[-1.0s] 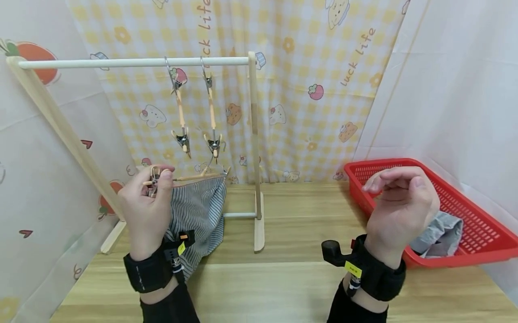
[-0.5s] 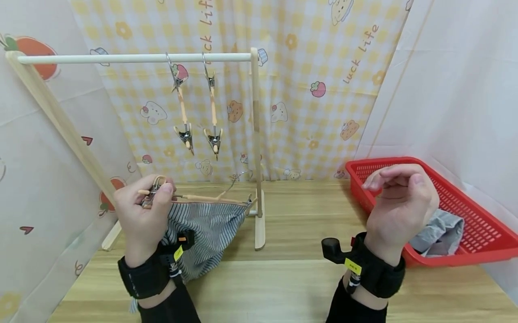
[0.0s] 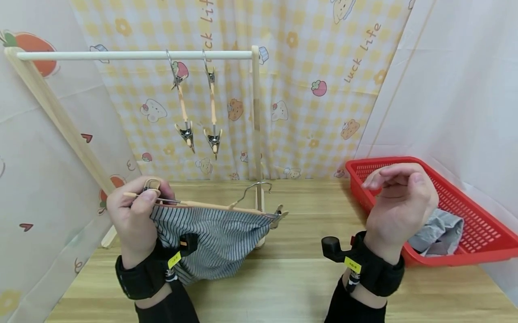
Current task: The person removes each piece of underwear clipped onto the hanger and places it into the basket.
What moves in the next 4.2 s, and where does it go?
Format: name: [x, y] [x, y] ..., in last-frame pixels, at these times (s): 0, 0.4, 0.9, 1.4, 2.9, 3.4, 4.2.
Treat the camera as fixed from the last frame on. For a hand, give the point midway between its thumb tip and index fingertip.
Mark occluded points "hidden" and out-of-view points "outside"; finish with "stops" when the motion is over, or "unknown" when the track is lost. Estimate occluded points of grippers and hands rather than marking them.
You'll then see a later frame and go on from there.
wooden clip hanger: [228, 207] [237, 190] [251, 184] [266, 182] [277, 184] [277, 185] [272, 185]
striped underwear: [212, 239] [236, 231] [257, 227] [269, 228] [279, 234] [229, 255] [226, 252]
left hand: [153, 194] [149, 190] [153, 184] [187, 174] [192, 181] [193, 183] [187, 182]
right hand: [397, 173] [386, 170] [338, 169] [351, 173] [360, 175] [361, 175] [355, 174]

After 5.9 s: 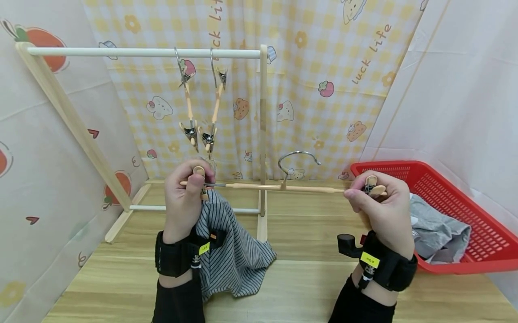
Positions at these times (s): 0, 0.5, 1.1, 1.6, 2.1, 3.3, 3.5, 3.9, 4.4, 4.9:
striped underwear: [230, 250] [230, 251] [228, 253] [228, 252] [227, 253] [227, 255] [227, 255] [228, 256] [228, 266] [228, 266]

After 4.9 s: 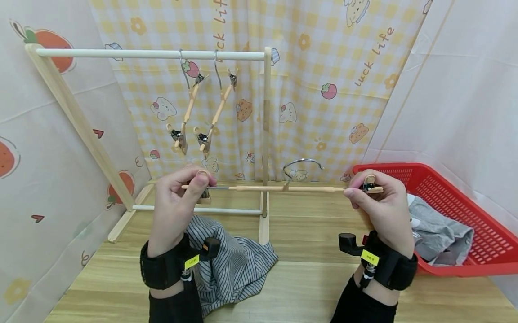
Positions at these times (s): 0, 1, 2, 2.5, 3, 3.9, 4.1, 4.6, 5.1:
wooden clip hanger: [286, 188] [282, 188] [277, 178] [275, 176] [272, 175] [271, 170] stops
striped underwear: [231, 265] [231, 265] [231, 265] [231, 265] [229, 266] [254, 241] [265, 236] [304, 222] [320, 213]
right hand: [348, 190] [342, 187] [287, 164] [207, 217] [206, 237] [270, 209] [284, 202] [322, 192] [346, 176]

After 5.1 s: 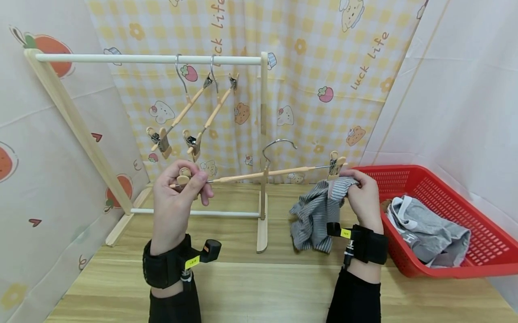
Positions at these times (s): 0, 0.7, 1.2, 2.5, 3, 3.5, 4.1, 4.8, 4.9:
striped underwear: [317, 215] [373, 190] [455, 217] [426, 219] stops
right hand: [343, 178] [400, 173] [432, 184] [367, 161] [343, 166] [356, 176] [364, 181] [360, 179] [360, 179]

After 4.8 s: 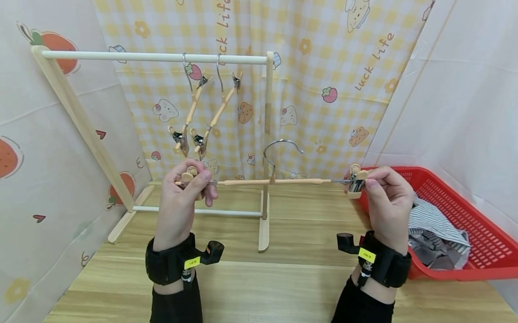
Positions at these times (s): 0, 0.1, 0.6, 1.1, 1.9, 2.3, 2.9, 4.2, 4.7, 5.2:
wooden clip hanger: [272, 181] [272, 181] [276, 181] [278, 182] [277, 181] [278, 180] [271, 178] [247, 170] [207, 148] [153, 140]
left hand: [205, 176] [204, 175] [210, 175] [214, 178] [212, 170] [213, 169] [204, 169] [163, 172] [108, 191] [48, 211]
right hand: [364, 180] [364, 180] [333, 179] [337, 180] [347, 170] [356, 163] [363, 177] [355, 176] [344, 174] [342, 173]

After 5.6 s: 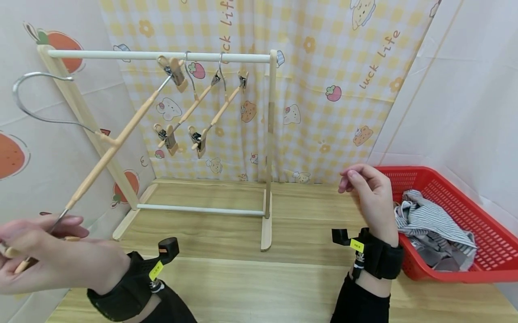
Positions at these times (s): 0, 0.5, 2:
wooden clip hanger: [118, 143] [121, 131] [166, 103]
left hand: [11, 224] [61, 182] [133, 114]

